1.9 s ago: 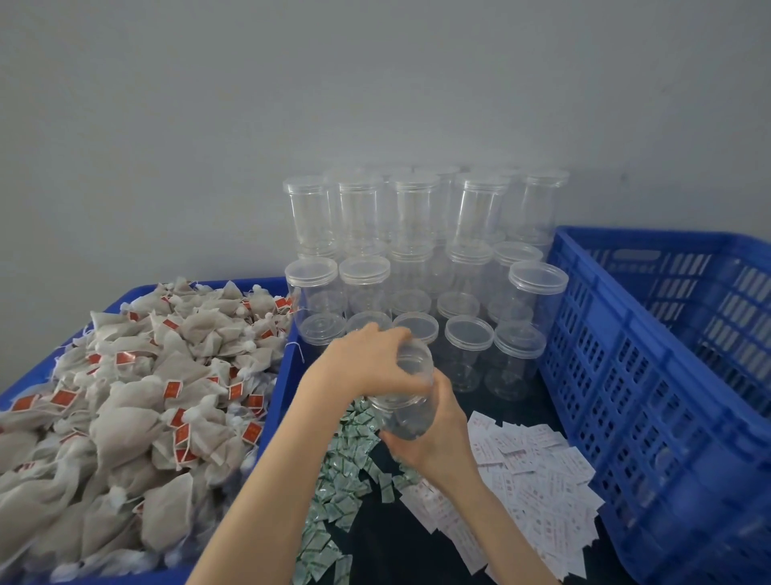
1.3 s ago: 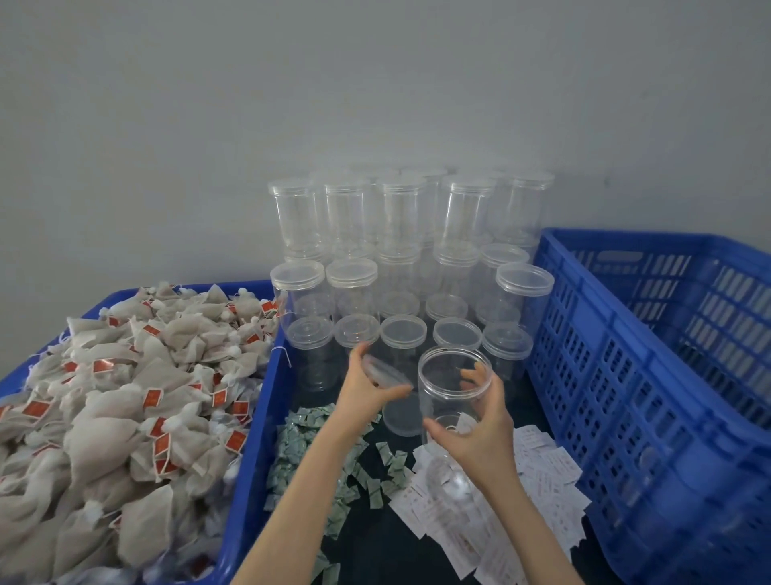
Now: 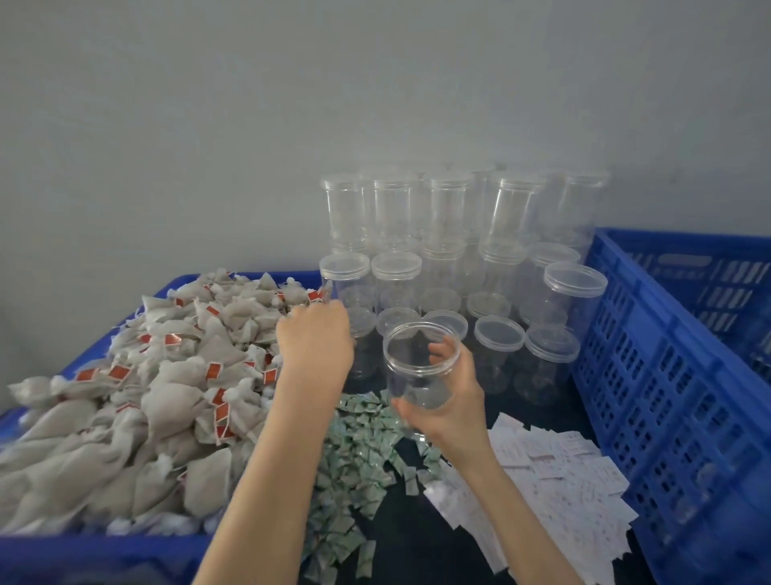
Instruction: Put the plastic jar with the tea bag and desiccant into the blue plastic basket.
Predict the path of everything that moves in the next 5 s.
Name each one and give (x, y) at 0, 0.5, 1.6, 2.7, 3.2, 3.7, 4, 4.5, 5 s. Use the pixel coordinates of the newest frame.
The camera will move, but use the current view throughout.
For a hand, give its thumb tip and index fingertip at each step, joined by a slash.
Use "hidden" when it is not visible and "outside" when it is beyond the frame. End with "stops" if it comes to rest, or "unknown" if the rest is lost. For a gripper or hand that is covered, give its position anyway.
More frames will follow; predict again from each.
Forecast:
clear plastic jar: (420, 368) (353, 372) (336, 390) (338, 384) (335, 390) (346, 389) stops
white tea bag with red tag: hidden hidden (319, 337) (334, 416) (334, 421) stops
white tea bag with red tag: hidden hidden hidden (251, 419) (282, 317) (355, 394) (356, 400) stops
left hand: (341, 333)/(330, 309) (256, 399)/(250, 380) (317, 311)/(325, 313) (240, 405)/(252, 403) (276, 286)/(286, 286) (324, 348)/(333, 339) (257, 388)/(255, 373) (252, 368)/(254, 360) (266, 331)/(266, 325)
right hand: (390, 406)/(432, 338) (325, 415)/(362, 345) (309, 431)/(348, 358) (308, 431)/(346, 358) (307, 435)/(346, 362) (315, 434)/(352, 361) (312, 435)/(352, 359) (311, 437)/(352, 361) (315, 441)/(354, 365)

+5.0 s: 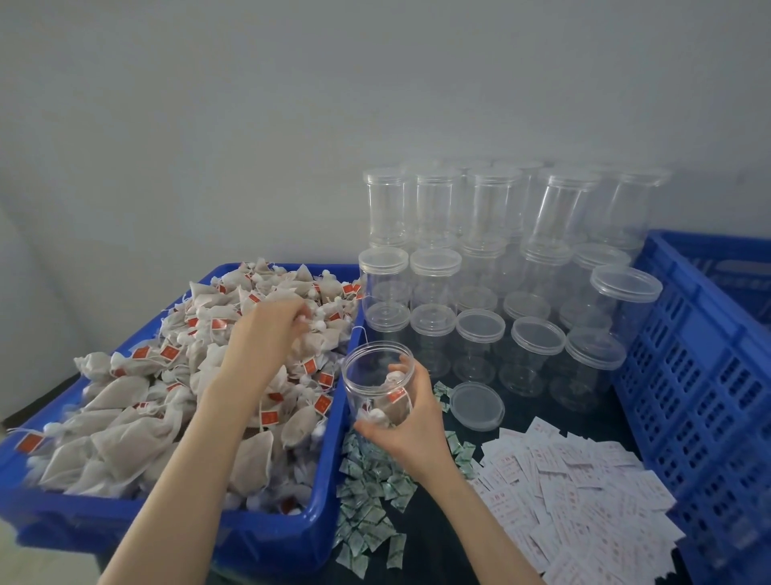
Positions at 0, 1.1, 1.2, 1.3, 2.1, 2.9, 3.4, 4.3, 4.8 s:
clear plastic jar: (379, 385) (383, 381) (381, 381) (383, 383) (380, 391) (386, 385) (387, 385) (379, 395) (418, 399)
white tea bag with red tag: (301, 341) (391, 388) (396, 391) (396, 392) hidden hidden hidden hidden hidden
white tea bag with red tag: hidden (296, 433) (296, 435) (294, 435) (377, 388) (386, 401) (387, 403) hidden hidden
white tea bag with red tag: hidden hidden hidden hidden hidden hidden (323, 345) (375, 357) (421, 399)
left hand: (306, 321)/(306, 315) (325, 427)/(318, 411) (317, 424)/(314, 413) (312, 420)/(314, 411) (377, 378)/(389, 376) (304, 415)/(333, 396) (329, 342)/(333, 331) (382, 344)/(380, 339) (419, 385)/(435, 385)
right hand: (351, 431)/(390, 359) (357, 423)/(392, 355) (355, 423)/(391, 354) (355, 425)/(392, 355) (348, 427)/(388, 353) (359, 430)/(394, 359) (359, 429)/(398, 358) (358, 434)/(392, 365) (384, 426)/(427, 363)

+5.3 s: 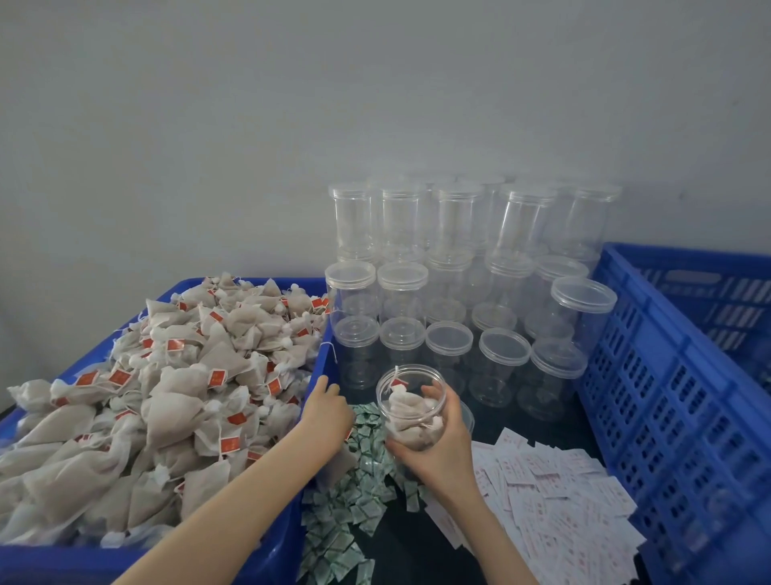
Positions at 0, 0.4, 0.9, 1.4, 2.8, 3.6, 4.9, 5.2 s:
clear plastic jar: (412, 408) (415, 406) (425, 407) (449, 408) (479, 421) (551, 426) (571, 420) (540, 421)
white tea bag with red tag: (411, 406) (414, 405) (423, 406) (447, 407) (476, 419) (547, 422) (567, 415) (536, 415)
white tea bag with red tag: (339, 464) (337, 460) (226, 359) hidden hidden hidden hidden hidden
white paper slip with red print: hidden hidden hidden hidden hidden hidden (493, 426) (519, 367)
left hand: (333, 422)/(332, 415) (332, 420)/(331, 414) (243, 395)/(246, 386) (380, 447)/(379, 436) (464, 372)/(478, 371) (478, 419)/(485, 415) (483, 406)/(491, 406) (499, 350)/(506, 348)
right hand: (383, 442)/(423, 380) (383, 442)/(426, 378) (393, 446)/(435, 380) (416, 441)/(459, 382) (441, 458)/(488, 396) (512, 457)/(563, 407) (529, 445)/(586, 400) (504, 451)/(553, 399)

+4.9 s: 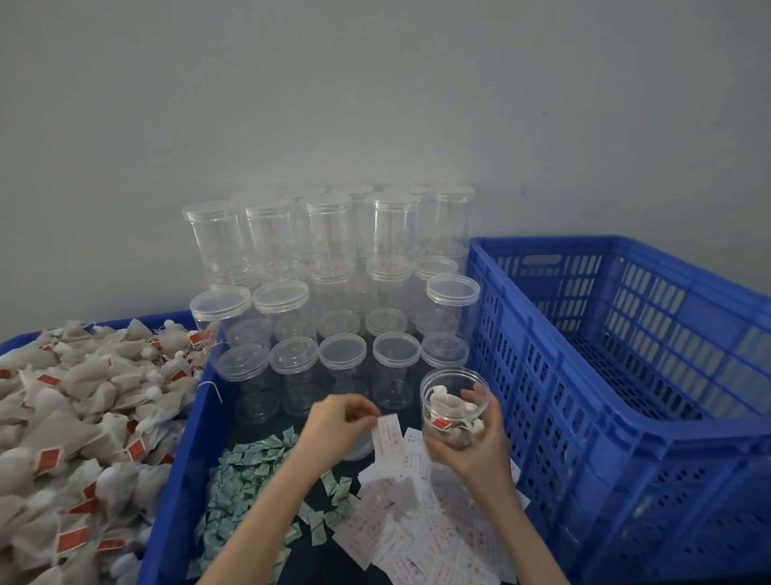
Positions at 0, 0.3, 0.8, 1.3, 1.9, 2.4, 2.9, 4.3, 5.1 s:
clear plastic jar: (454, 410) (427, 418) (411, 422) (409, 422) (426, 419) (418, 427) (420, 425) (432, 415) (491, 298)
white tea bag with red tag: (451, 406) (425, 413) hidden hidden (427, 415) hidden hidden hidden hidden
white paper slip with red print: (387, 434) (396, 372) (410, 399) (413, 405) (355, 374) (417, 396) (420, 396) (431, 391) (467, 238)
left hand: (375, 416)/(383, 414) (377, 359)/(381, 357) (395, 377)/(402, 374) (393, 377)/(398, 376) (339, 382)/(346, 379) (400, 395)/(397, 391) (398, 381)/(405, 382) (362, 448)/(353, 426) (405, 280)/(421, 257)
right hand: (422, 443)/(464, 388) (400, 456)/(437, 394) (382, 464)/(421, 393) (381, 463)/(421, 392) (401, 463)/(436, 396) (394, 466)/(431, 397) (389, 465)/(429, 393) (404, 454)/(447, 390) (449, 321)/(475, 261)

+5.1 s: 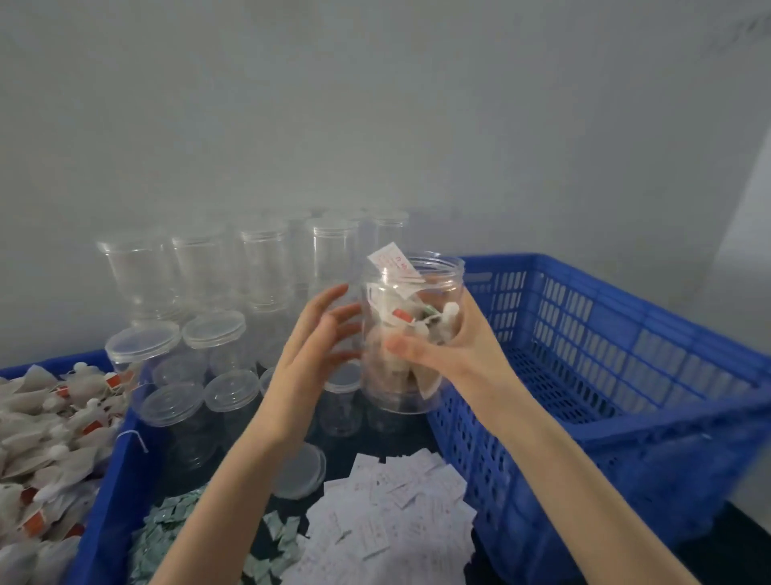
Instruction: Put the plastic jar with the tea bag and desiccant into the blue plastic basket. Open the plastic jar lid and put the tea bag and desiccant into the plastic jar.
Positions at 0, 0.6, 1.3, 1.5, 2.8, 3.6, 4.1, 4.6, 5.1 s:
clear plastic jar: (410, 334) (544, 301) (534, 404) (529, 409) (496, 441) stops
clear plastic jar: (389, 339) (389, 339) (389, 339) (389, 339) (375, 335) (308, 332) (275, 409) (277, 452) (289, 445)
clear round jar lid: (390, 311) (390, 311) (390, 311) (390, 311) (370, 305) (293, 278) (268, 343) (259, 402) (278, 409)
small green desiccant packet: (424, 314) (541, 290) hidden hidden hidden hidden hidden hidden hidden
white paper slip with red print: (395, 269) (517, 260) hidden hidden hidden hidden hidden hidden hidden
left hand: (339, 311)/(354, 287) (536, 279)/(516, 271) (469, 302)/(471, 306) (436, 309)/(439, 311) (393, 321)/(352, 291) (318, 292)/(288, 244) (295, 353)/(295, 319) (269, 438)/(293, 354) (292, 447)/(287, 362)
right hand: (381, 351)/(406, 288) (512, 299)/(517, 268) (502, 425)/(506, 389) (502, 431)/(488, 418) (425, 299)/(423, 269) (302, 357)/(297, 297) (245, 423)/(264, 371) (256, 479)/(279, 401) (263, 480)/(299, 400)

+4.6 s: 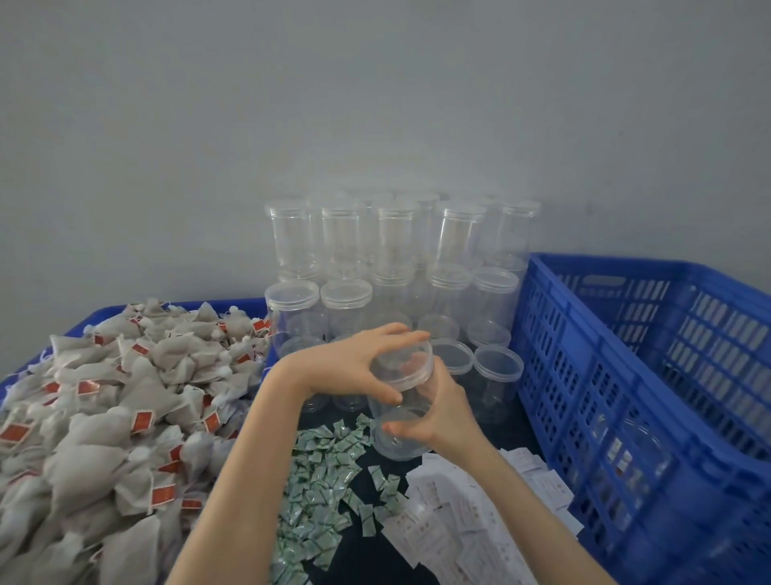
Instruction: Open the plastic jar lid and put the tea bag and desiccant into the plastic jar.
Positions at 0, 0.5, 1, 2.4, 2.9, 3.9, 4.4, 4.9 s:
clear plastic jar: (401, 413) (410, 409) (409, 423) (414, 430) (410, 436) (408, 436) (454, 420) (474, 426)
clear round jar lid: (402, 363) (410, 373) (409, 389) (411, 403) (408, 406) (406, 400) (388, 377) (406, 424)
left hand: (404, 397)/(431, 326) (419, 411)/(417, 334) (413, 427)/(428, 349) (420, 447)/(428, 357) (414, 445)/(423, 371) (423, 410)/(404, 374) (407, 389)/(372, 349) (426, 438)/(398, 399)
right hand: (384, 431)/(405, 367) (388, 433)/(421, 371) (384, 447)/(418, 383) (385, 452)/(425, 391) (388, 462)/(423, 397) (386, 461)/(424, 397) (418, 449)/(467, 401) (438, 461)/(483, 411)

